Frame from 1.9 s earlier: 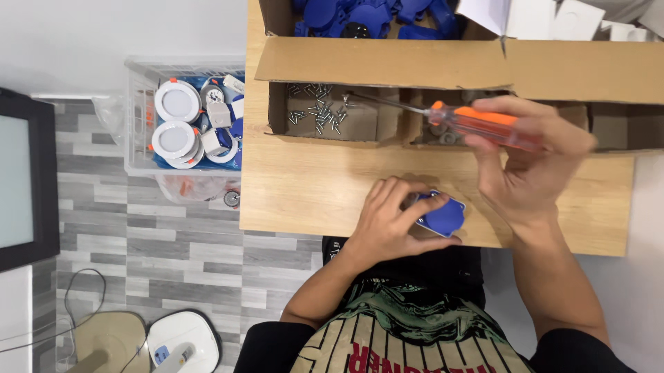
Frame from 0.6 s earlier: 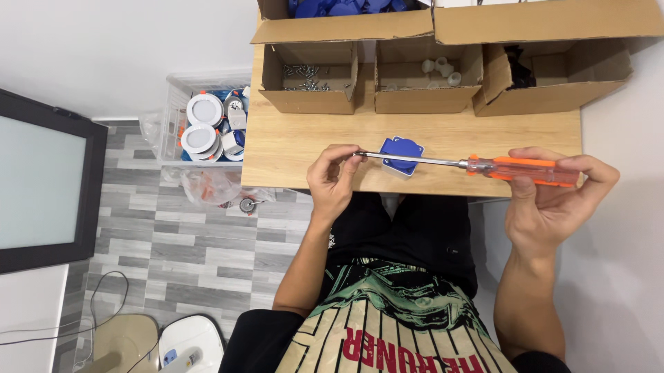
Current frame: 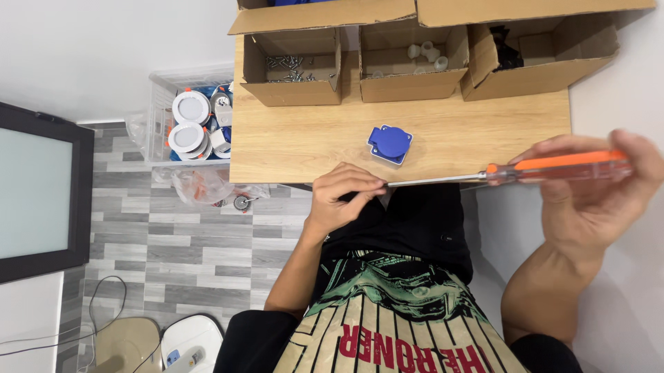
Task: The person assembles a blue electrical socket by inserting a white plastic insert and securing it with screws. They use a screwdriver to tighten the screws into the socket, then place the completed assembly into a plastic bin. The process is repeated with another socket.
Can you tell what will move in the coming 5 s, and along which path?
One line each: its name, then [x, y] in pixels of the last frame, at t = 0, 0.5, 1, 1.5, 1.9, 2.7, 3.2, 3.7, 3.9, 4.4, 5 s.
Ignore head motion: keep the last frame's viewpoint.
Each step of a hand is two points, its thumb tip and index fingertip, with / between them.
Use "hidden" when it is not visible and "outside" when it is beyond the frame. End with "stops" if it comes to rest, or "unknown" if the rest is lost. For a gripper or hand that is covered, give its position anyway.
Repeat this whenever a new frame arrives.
orange-handled screwdriver: [510, 173] [505, 138] [476, 119] [473, 128] [472, 128] [459, 121] [462, 119] [449, 136] [445, 141] [452, 133] [452, 132]
blue socket with white housing: [390, 144] [391, 147] [392, 153] [390, 153] [391, 156] stops
small metal screw: [383, 185] [404, 166] [406, 159] [407, 156] [406, 151] [406, 152] [405, 148] [403, 147] [403, 147] [406, 151] [408, 148]
left hand: [384, 191]/[382, 186] [395, 165]/[402, 135] [402, 168]/[402, 137] [404, 170]/[399, 139] [399, 173]/[398, 140] [398, 179]/[395, 144] stops
right hand: [553, 180]/[618, 137] [549, 135]/[617, 88] [495, 113]/[540, 65] [423, 126]/[493, 74] [481, 140]/[493, 57] [418, 124]/[467, 67] [446, 127]/[473, 64] [410, 150]/[455, 80] [468, 147]/[455, 93] [426, 121]/[449, 101] [476, 140]/[439, 95]

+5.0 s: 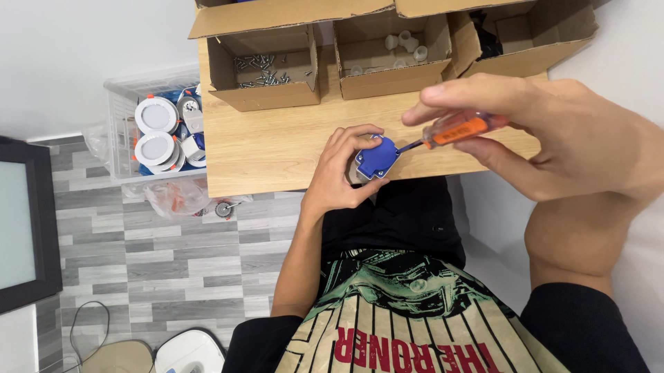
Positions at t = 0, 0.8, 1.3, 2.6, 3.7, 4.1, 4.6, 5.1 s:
orange-handled screwdriver: [444, 132] [436, 107] [440, 111] [444, 121] [425, 110] [423, 112] [426, 108] [435, 99]
right hand: [469, 138]/[429, 94] [448, 111]/[434, 33] [399, 102]/[432, 64] [452, 129]/[441, 55] [400, 123]/[424, 64] [426, 126]/[428, 63] [399, 121]/[445, 53] [412, 94]/[478, 31]

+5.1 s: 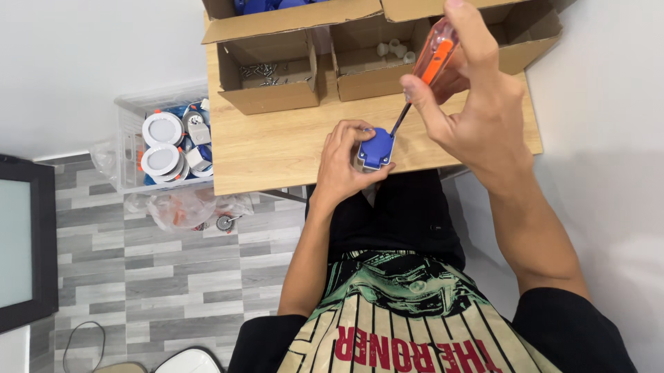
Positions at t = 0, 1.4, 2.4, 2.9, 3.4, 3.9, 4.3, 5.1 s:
orange-handled screwdriver: [423, 75] [428, 116] [413, 110] stops
blue socket with white housing: [375, 148] [369, 147] [370, 137] [378, 139] [370, 137] stops
left hand: [393, 168]/[371, 139] [383, 167]/[369, 125] [376, 157]/[361, 126] [387, 164]/[361, 108] [369, 147]/[360, 115] [371, 146]/[364, 111] [376, 155]/[363, 112] [362, 149]/[361, 126]
right hand: [403, 76]/[454, 11] [439, 129]/[448, 111] [396, 146]/[398, 114] [389, 166]/[384, 118] [379, 168]/[377, 109] [379, 161]/[378, 115] [388, 155]/[385, 114] [392, 151]/[388, 112]

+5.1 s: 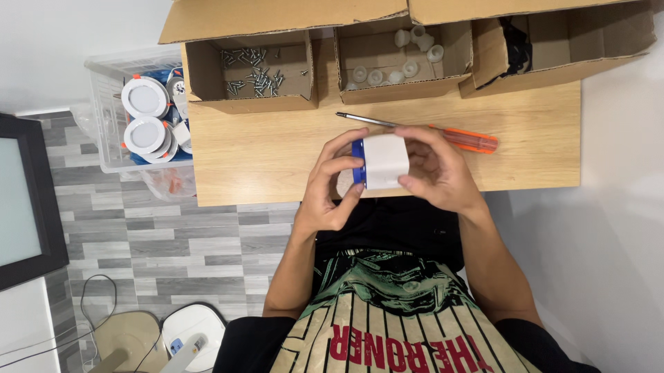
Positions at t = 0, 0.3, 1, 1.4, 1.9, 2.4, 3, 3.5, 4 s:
blue socket with white housing: [381, 162] [378, 162] [380, 167] [373, 165] [380, 170] [376, 166] [379, 169] [379, 163] [365, 168]
left hand: [363, 182]/[363, 160] [373, 188]/[351, 125] [386, 204]/[357, 129] [380, 189]/[363, 144] [379, 200]/[360, 133] [379, 188]/[364, 151] [384, 193]/[369, 143] [383, 194]/[369, 149] [375, 194]/[362, 168]
right hand: [399, 178]/[400, 127] [391, 193]/[398, 152] [391, 197]/[391, 150] [394, 205]/[399, 127] [389, 195]/[402, 148] [397, 188]/[396, 124] [389, 190]/[392, 151] [394, 193]/[398, 134] [386, 194]/[392, 189]

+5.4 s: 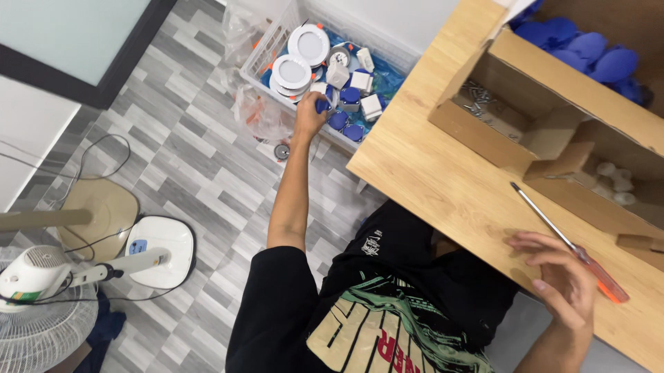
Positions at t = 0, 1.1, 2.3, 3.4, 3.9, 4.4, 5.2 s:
blue socket with black terminal core: hidden hidden outside [577, 262] [574, 261] [569, 260] [608, 252]
left hand: [324, 111]/[326, 99] [652, 63]/outside outside [576, 288]/[582, 248] [577, 285]/[584, 244] [570, 294]/[575, 243] [582, 268]/[589, 271]
right hand: [535, 282]/[528, 266] [571, 295]/[567, 289] [574, 280]/[575, 280] outside unknown

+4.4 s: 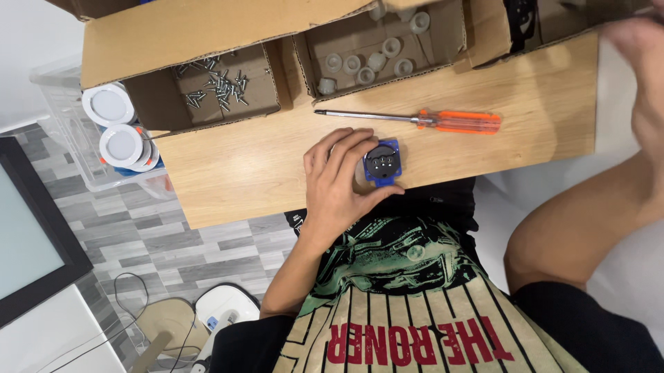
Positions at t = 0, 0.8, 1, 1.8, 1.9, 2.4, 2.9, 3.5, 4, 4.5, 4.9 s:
blue socket with black terminal core: [382, 164] [378, 154] [378, 154] [381, 150] [381, 150] [381, 151] [384, 150] [383, 153] [381, 152] [382, 162] [375, 166]
black rubber gasket: hidden [380, 171] [384, 170] [383, 154] [383, 152] [383, 152] [384, 155] [384, 158] [382, 157] [381, 167] [375, 169]
left hand: [408, 191]/[375, 142] [373, 186]/[374, 191] [375, 176]/[376, 180] [366, 158]/[377, 160] [365, 158]/[377, 160] [368, 157]/[376, 159] [369, 169]/[373, 172] [386, 181]/[373, 169] [386, 175]/[359, 164] [380, 182]/[366, 174] [375, 184]/[357, 166]

